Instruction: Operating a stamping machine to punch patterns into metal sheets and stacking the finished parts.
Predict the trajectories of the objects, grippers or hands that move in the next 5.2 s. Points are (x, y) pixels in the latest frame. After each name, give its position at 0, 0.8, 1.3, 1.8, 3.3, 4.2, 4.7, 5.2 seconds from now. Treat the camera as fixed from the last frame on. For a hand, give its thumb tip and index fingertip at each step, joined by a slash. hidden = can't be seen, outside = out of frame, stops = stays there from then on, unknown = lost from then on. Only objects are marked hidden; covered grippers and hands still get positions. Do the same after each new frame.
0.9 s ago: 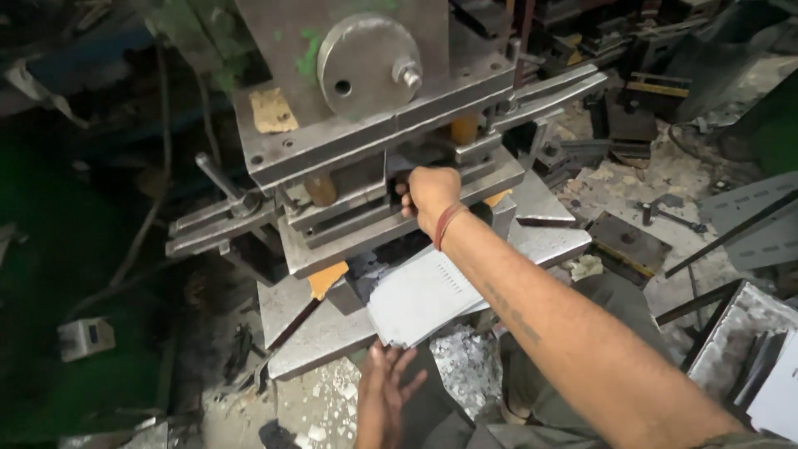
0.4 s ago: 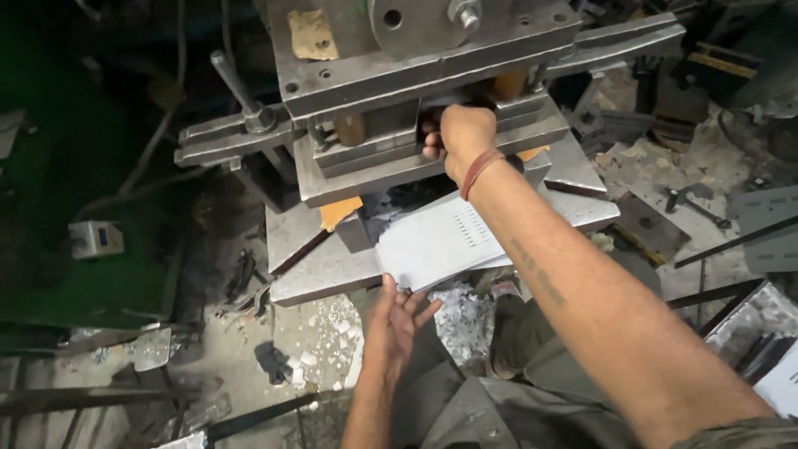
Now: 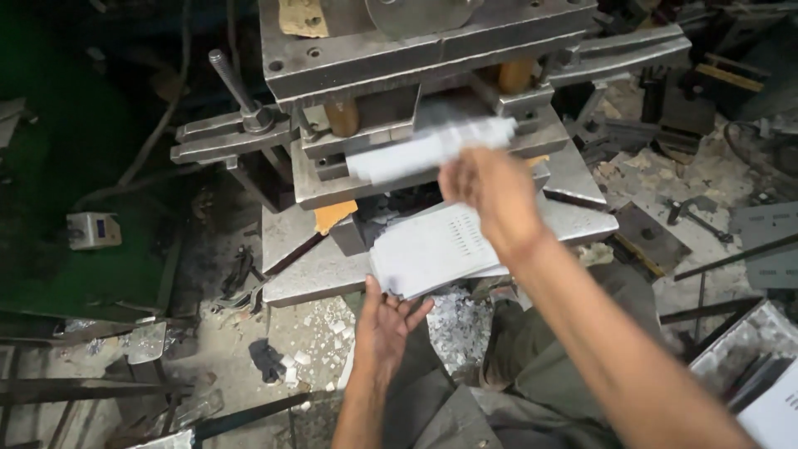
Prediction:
stack of slotted metal sheets: (434, 249) (458, 243) (456, 243) (438, 279) (454, 229) (467, 236) (426, 239) (592, 323)
left hand: (366, 279)/(398, 265) (399, 269)/(391, 267) (419, 280)/(398, 280) (386, 322)/(375, 312) (406, 251)/(388, 235) (424, 251)/(379, 210) unknown
right hand: (468, 153)/(453, 159) (510, 235)/(525, 228) (513, 237)/(526, 218) (512, 236)/(522, 219) (521, 222)/(518, 199) (522, 228)/(536, 180) (493, 228)/(498, 219) (688, 286)/(665, 281)

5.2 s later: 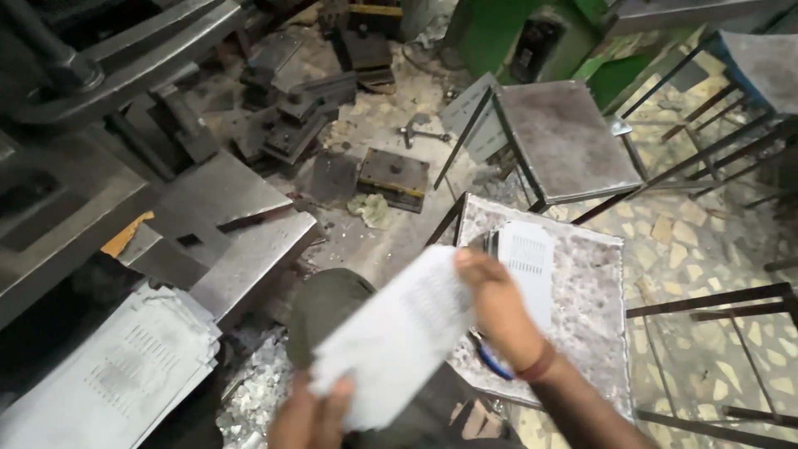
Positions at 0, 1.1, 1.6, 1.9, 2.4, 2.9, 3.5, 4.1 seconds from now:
stack of slotted metal sheets: (393, 334) (607, 308) (596, 309) (603, 304) (639, 296) hidden hidden hidden
stack of slotted metal sheets: (110, 377) (110, 377) (110, 377) (110, 377) (110, 377) (207, 307) (225, 336) (192, 239)
left hand: (369, 387)/(362, 363) (559, 332)/(549, 285) (621, 337)/(605, 292) (625, 339)/(611, 309) (553, 326)/(560, 278) (166, 372)/(204, 356) (234, 383)/(236, 366) (226, 294)/(205, 245)
right hand: (461, 261)/(445, 260) (651, 307)/(656, 307) (615, 315)/(590, 315) (602, 322)/(586, 321) (592, 304)/(592, 287) (306, 268)/(303, 271) (328, 293)/(326, 274) (344, 253)/(334, 196)

